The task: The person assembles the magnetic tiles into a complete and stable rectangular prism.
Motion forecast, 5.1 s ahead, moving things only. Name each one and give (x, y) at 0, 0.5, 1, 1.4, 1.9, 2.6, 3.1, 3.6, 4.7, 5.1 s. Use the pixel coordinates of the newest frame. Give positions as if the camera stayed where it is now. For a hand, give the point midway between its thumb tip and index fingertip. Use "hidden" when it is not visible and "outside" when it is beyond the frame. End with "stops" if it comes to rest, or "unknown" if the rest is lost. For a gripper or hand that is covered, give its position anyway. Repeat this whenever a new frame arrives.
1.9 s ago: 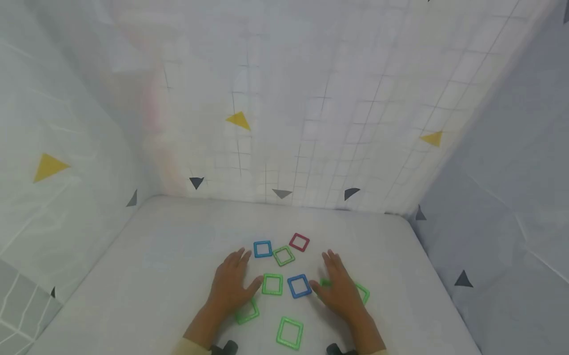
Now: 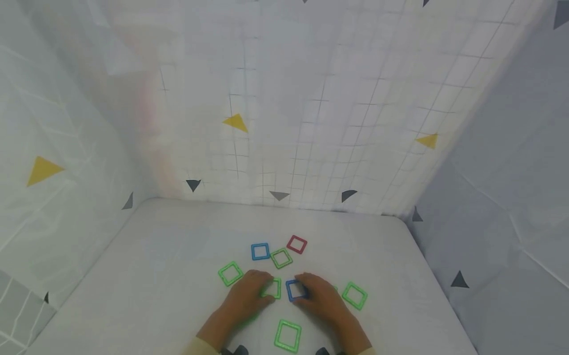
left hand: (281, 288) (280, 288) (280, 286) (280, 288) (281, 289) (262, 268) (242, 263) (240, 268) stops

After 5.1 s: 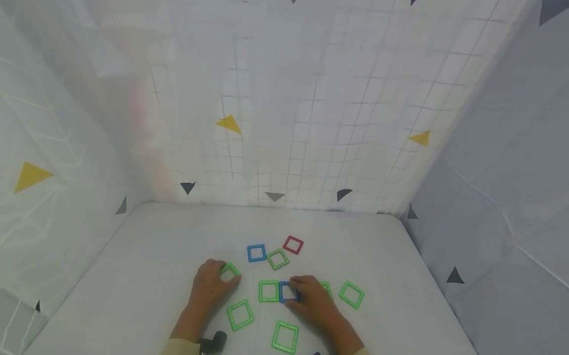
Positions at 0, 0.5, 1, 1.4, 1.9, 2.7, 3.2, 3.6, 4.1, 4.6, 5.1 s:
green square magnetic tile: (228, 273) (228, 272) (230, 271) (231, 272) (232, 272) (236, 274) (240, 275) (242, 276) (243, 278) (248, 280) (249, 280)
left hand: (238, 270) (240, 268) (240, 268) (242, 269) (241, 269) (245, 272) (249, 274) (251, 275) (253, 276) (257, 278) (259, 279)

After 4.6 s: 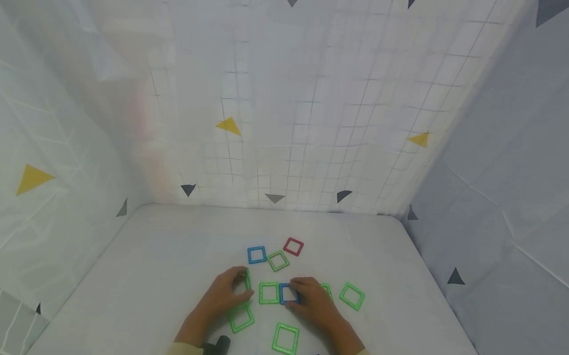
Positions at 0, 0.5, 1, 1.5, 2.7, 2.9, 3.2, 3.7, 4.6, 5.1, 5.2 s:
green square magnetic tile: (248, 281) (250, 282) (252, 282) (254, 284) (258, 286) stops

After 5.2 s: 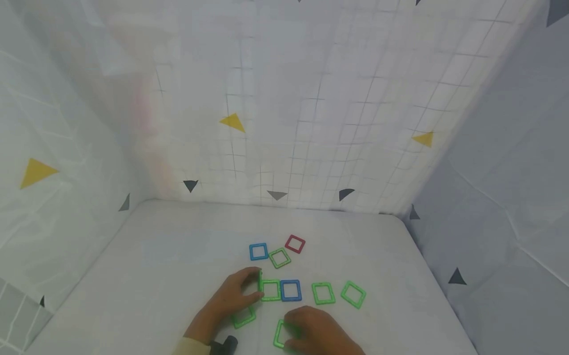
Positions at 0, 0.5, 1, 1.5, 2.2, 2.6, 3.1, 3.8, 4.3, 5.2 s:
green square magnetic tile: (287, 335) (287, 335) (287, 335) (287, 333) (287, 325) (288, 321) (288, 318) (289, 317) (289, 316) (284, 315)
right hand: (289, 336) (289, 341) (289, 341) (287, 337) (289, 326) (293, 321) (296, 319) (302, 316) (301, 316) (296, 313)

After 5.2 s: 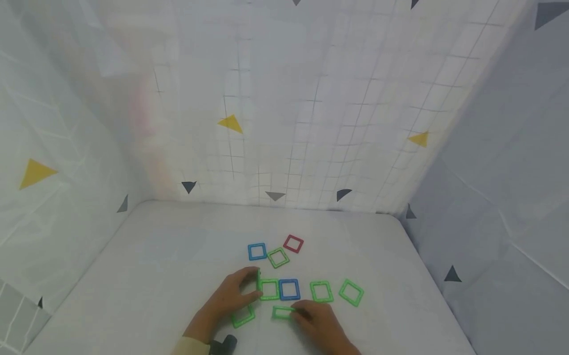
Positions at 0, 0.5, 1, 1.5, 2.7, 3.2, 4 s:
green square magnetic tile: (284, 314) (278, 310) (274, 305) (271, 301) stops
right hand: (295, 312) (290, 309) (287, 303) (284, 299) stops

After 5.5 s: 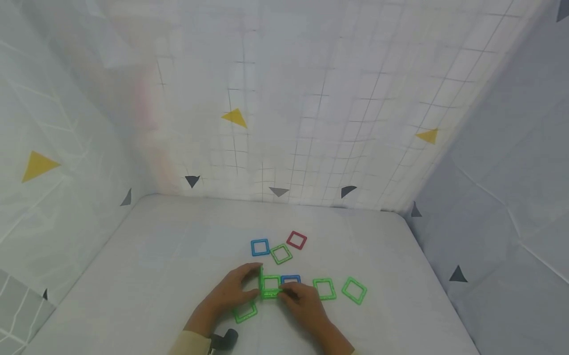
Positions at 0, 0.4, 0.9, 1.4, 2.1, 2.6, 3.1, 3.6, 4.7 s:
right hand: (284, 291) (285, 291) (285, 290) (285, 290) (285, 289) (285, 289) (285, 291) (289, 292) (310, 285)

